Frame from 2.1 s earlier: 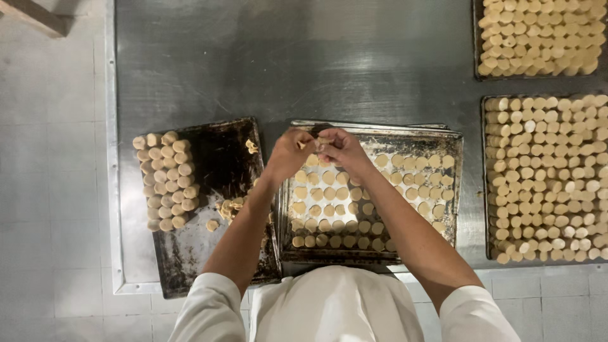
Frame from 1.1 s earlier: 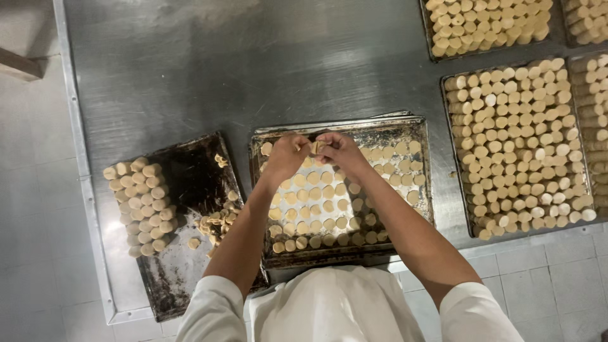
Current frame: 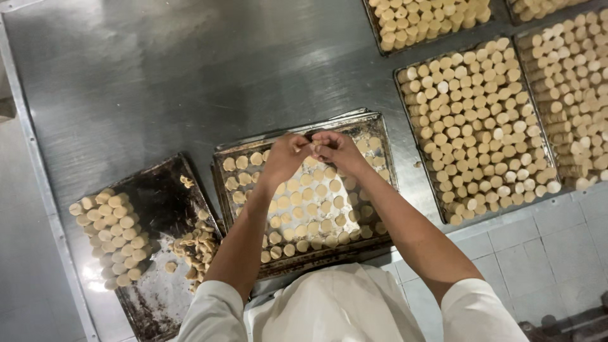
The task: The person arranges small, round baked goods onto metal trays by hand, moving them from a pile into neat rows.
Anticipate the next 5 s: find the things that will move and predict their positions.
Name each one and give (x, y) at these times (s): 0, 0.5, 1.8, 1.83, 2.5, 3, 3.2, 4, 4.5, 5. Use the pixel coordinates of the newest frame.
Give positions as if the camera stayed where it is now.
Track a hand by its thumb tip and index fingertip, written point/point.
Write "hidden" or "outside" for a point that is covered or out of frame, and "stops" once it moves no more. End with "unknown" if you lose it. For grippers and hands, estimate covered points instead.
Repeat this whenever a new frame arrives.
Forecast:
stack of dough rounds: (316, 147) (333, 140) (350, 138) (351, 138) (352, 135) (363, 131) hidden hidden hidden hidden
left hand: (309, 149)/(304, 149) (303, 141)/(300, 142) (335, 135)/(332, 133) (334, 135)/(331, 134) (346, 137)/(338, 138) (342, 131)/(338, 132) (327, 147)/(323, 146) (124, 260)/(124, 256) unknown
right hand: (317, 147)/(313, 140) (330, 142)/(328, 134) (353, 137)/(355, 140) (354, 137)/(355, 140) (355, 137)/(354, 141) (362, 133)/(364, 129) (367, 142)/(370, 139) (342, 225)/(344, 222) (353, 232)/(353, 229) (383, 242)/(382, 239)

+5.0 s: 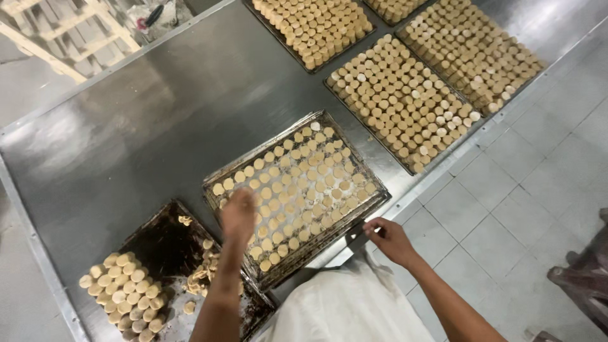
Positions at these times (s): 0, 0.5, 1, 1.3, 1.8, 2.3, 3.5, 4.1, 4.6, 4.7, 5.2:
metal baking tray: (295, 198) (295, 198) (280, 193) (263, 202) (250, 208) (186, 115) (159, 107) stops
stack of dough rounds: (125, 259) (125, 259) (125, 259) (125, 259) (125, 259) (125, 259) (125, 259) (125, 259) (106, 254) (102, 253) (83, 249)
left hand: (247, 202)/(253, 207) (316, 123)/(316, 114) (229, 264)/(220, 265) (203, 276)/(203, 281) (168, 282)/(179, 278) (117, 170)/(134, 178) (211, 296)/(180, 290) (124, 331)/(93, 331) (91, 254)/(71, 253) (92, 253)/(77, 253) (78, 255)/(70, 252)
right hand: (368, 232)/(367, 231) (415, 231)/(413, 229) (360, 181)/(358, 171) (344, 187)/(339, 177) (330, 184)/(323, 174) (269, 93)/(266, 84) (145, 329)/(123, 341) (199, 276)/(189, 267) (241, 266)/(235, 256) (244, 265)/(241, 254) (203, 280)/(200, 271)

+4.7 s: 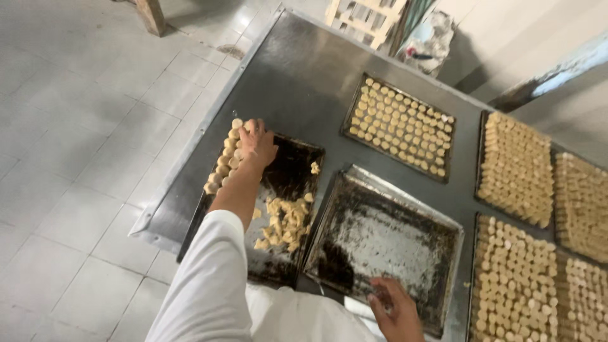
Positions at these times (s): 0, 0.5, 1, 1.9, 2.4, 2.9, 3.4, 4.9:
stack of dough rounds: (276, 140) (270, 136) (247, 145) (427, 266) (469, 317) outside (478, 339) (463, 334)
left hand: (274, 149)/(266, 137) (270, 141)/(267, 133) (255, 167)/(257, 158) (412, 261)/(406, 257) (453, 305)/(439, 301) (452, 323)/(447, 318) (457, 327)/(449, 325) (430, 314)/(424, 311)
right hand: (371, 293)/(373, 283) (350, 271)/(350, 261) (338, 271)/(337, 261) (410, 264)/(407, 254) (446, 315)/(445, 305) (462, 338)/(464, 327) (456, 331)/(454, 322) (436, 326)/(439, 317)

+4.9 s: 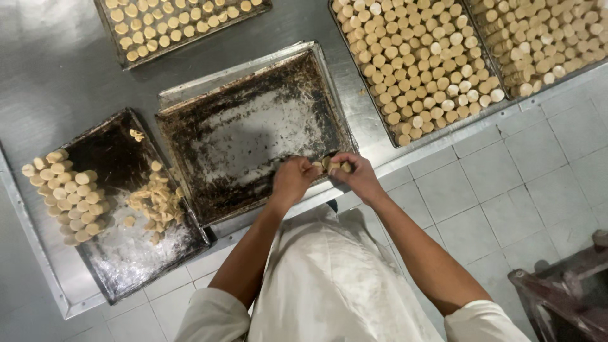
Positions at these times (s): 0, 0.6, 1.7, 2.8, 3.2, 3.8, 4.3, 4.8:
stack of dough rounds: (338, 166) (320, 171) (279, 189) (249, 201) (248, 200) (236, 196) (226, 190) (235, 184)
left hand: (316, 168)/(313, 170) (306, 173)/(305, 172) (268, 192)/(268, 191) (236, 207)/(235, 205) (218, 206)/(220, 204) (205, 215)/(203, 213) (213, 195)/(214, 195) (223, 188)/(222, 190)
right hand: (333, 171)/(333, 162) (317, 174)/(316, 166) (280, 191)/(282, 192) (249, 207)/(247, 195) (246, 199)/(244, 195) (229, 203)/(224, 193) (228, 189)/(225, 183) (238, 182)/(237, 176)

